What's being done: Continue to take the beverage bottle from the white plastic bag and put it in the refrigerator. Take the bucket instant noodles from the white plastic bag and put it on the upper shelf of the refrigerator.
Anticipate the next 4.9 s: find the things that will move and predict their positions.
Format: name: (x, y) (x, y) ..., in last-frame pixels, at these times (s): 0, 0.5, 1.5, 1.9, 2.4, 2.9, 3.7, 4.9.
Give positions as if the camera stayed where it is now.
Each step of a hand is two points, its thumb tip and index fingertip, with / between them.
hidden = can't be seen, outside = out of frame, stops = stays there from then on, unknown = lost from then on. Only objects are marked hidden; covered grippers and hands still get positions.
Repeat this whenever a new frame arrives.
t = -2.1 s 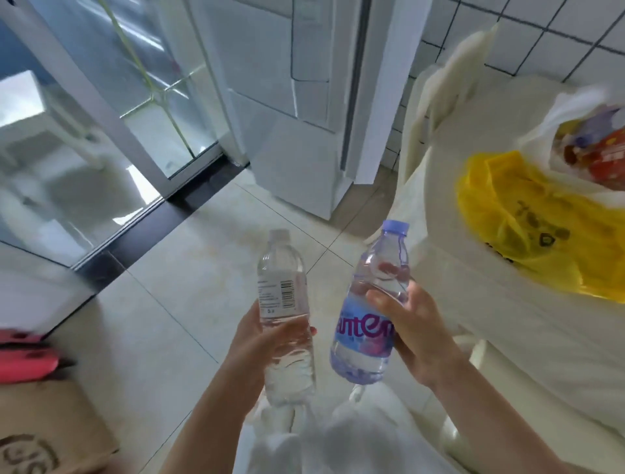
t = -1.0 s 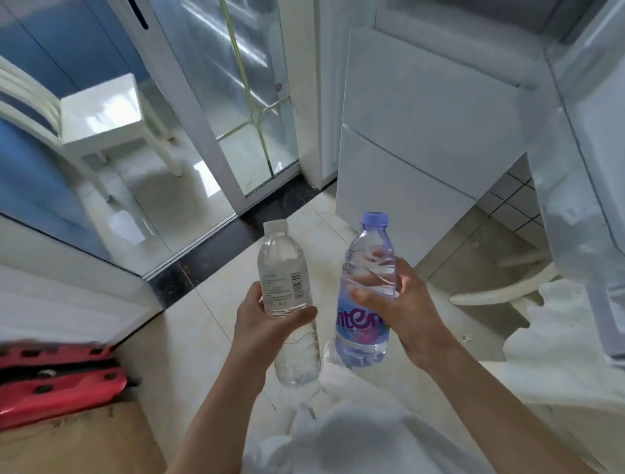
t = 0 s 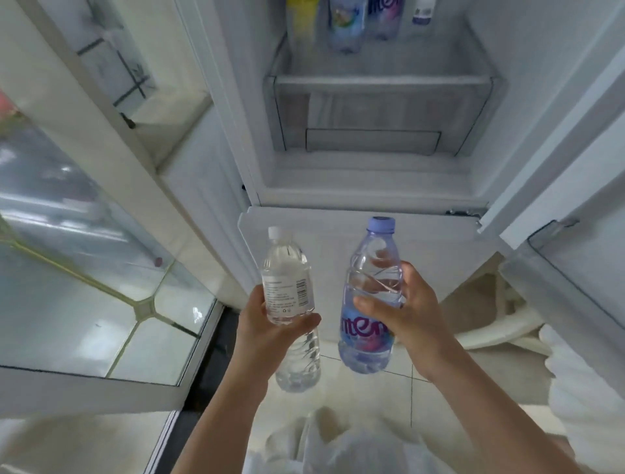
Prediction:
clear water bottle with white cap: (291, 308) (320, 141) outside outside outside outside outside hidden
Ganten water bottle with blue cap: (372, 296) (387, 133) outside outside outside outside outside hidden
left hand: (318, 324)/(293, 293) (343, 169)/(325, 145) (405, 5)/outside (405, 11)/outside (389, 49)/outside (385, 43)/outside (384, 52)/outside (383, 436)/(397, 439)
right hand: (358, 303)/(370, 264) (373, 143)/(391, 129) outside outside (404, 49)/(451, 5) (409, 30)/outside (431, 30)/(458, 3) outside

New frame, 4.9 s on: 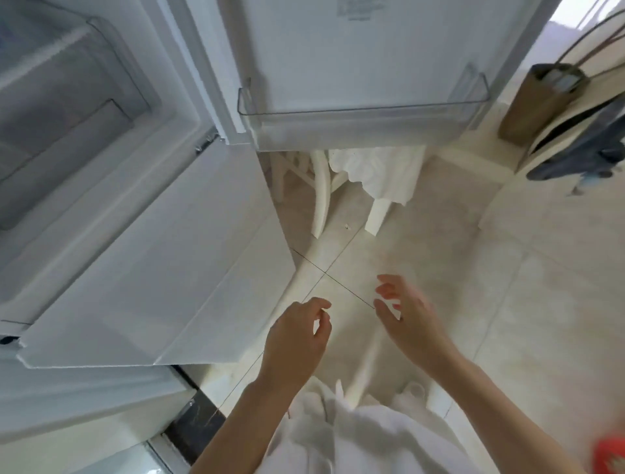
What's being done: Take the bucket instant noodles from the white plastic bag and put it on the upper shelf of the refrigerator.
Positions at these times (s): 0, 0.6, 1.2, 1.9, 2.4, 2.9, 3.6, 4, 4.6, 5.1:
left hand: (323, 311)/(330, 301) (562, 321)/(564, 309) (535, 186)/(538, 185) (509, 88)/(509, 89) (484, 48)/(479, 48) (415, 15)/(407, 11) outside outside (346, 6)/outside (351, 6)/outside
right hand: (376, 302)/(377, 279) (598, 337)/(594, 318) (580, 195)/(573, 186) (546, 91)/(538, 89) (507, 28)/(499, 25) (451, 4)/(444, 5) outside outside outside outside

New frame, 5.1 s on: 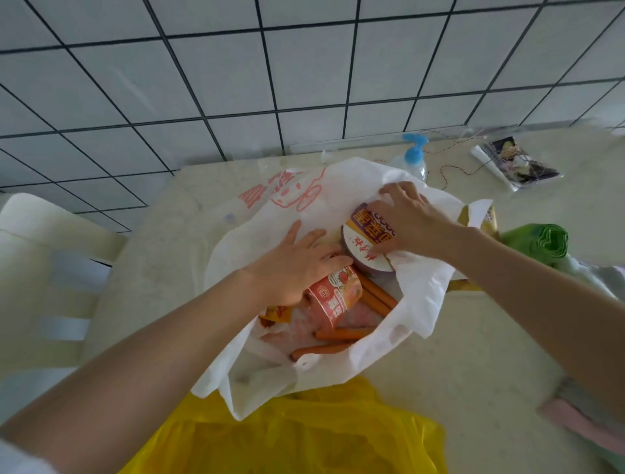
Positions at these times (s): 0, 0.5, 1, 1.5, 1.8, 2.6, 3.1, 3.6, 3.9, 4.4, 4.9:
red instant noodle bucket: (330, 291) (326, 287) (319, 302) (307, 313) (297, 324) outside outside outside hidden hidden hidden
purple instant noodle bucket: (373, 236) (374, 243) (391, 280) (388, 285) (378, 299) outside outside outside outside hidden hidden
left hand: (307, 288)/(351, 252) (310, 297)/(345, 245) (310, 319)/(332, 264) (300, 356)/(301, 288) (301, 364)/(290, 294) outside outside unknown
right hand: (370, 251)/(367, 200) (362, 251)/(359, 198) (413, 313)/(396, 274) (395, 298)/(367, 246) (398, 334)/(360, 269) outside outside unknown

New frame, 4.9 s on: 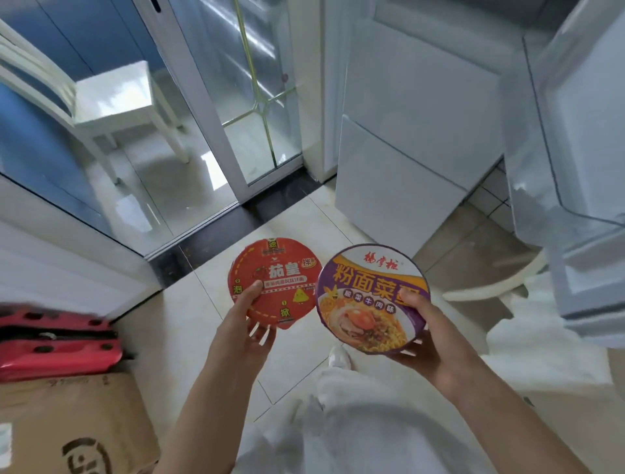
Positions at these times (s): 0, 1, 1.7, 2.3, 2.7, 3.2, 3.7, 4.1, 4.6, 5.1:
red instant noodle bucket: (275, 281) outside outside outside outside outside outside outside outside outside
purple instant noodle bucket: (373, 299) outside outside outside outside outside outside outside outside outside
left hand: (263, 281)/(256, 292) outside outside outside outside outside outside outside outside outside
right hand: (399, 296)/(393, 299) outside outside outside unknown

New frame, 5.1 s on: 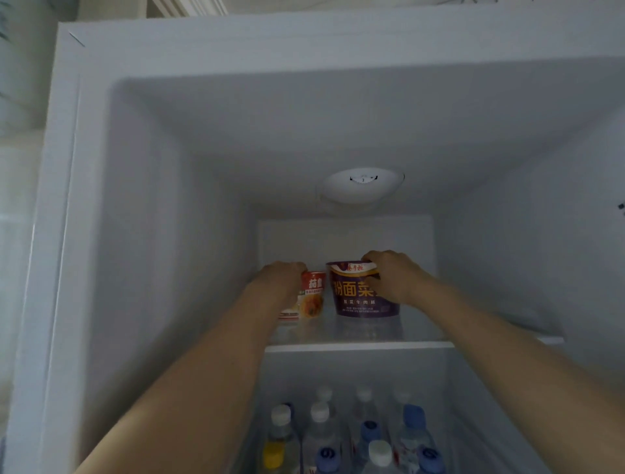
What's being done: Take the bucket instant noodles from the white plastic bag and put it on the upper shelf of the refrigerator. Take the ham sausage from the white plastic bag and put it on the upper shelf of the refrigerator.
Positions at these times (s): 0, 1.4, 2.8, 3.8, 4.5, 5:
red instant noodle bucket: (298, 295) (249, 325) hidden hidden hidden hidden
purple instant noodle bucket: (364, 288) (359, 316) hidden hidden hidden hidden
left hand: (290, 293)/(302, 272) (346, 438)/(359, 385) unknown
right hand: (365, 278)/(362, 264) (432, 422)/(439, 364) unknown

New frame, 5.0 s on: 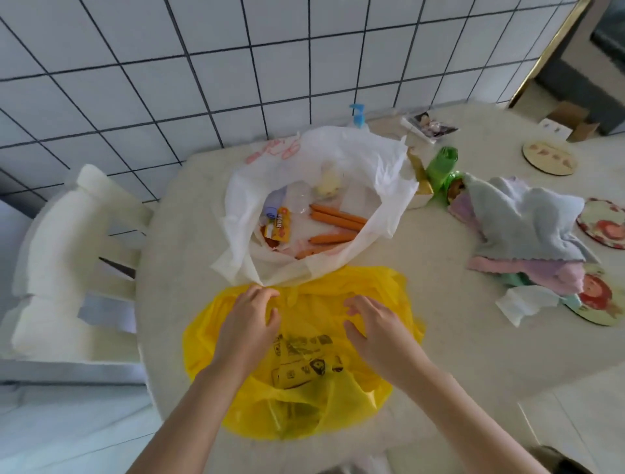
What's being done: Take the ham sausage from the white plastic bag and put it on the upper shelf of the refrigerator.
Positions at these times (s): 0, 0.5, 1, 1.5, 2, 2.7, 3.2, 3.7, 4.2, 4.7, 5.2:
bunch of orange ham sausages: (334, 228) (334, 228) (334, 228) (333, 230) (336, 235) (331, 218) (344, 201) (343, 353) outside outside outside
yellow and orange sausage snack packets: (277, 227) (277, 227) (277, 227) (290, 227) (290, 230) (293, 219) (298, 211) (283, 345) outside outside outside
left hand: (275, 306)/(278, 291) (266, 254)/(275, 239) (284, 233)/(265, 213) (295, 226)/(279, 226) (300, 230)/(258, 219) (303, 215)/(277, 203) (304, 209)/(304, 200) (276, 334)/(286, 336) outside outside outside
right hand: (342, 317)/(340, 300) (336, 240)/(335, 225) (318, 245)/(316, 207) (319, 249)/(319, 206) (329, 255)/(328, 220) (333, 227)/(335, 211) (323, 204)/(327, 187) (314, 351)/(325, 333) outside outside outside

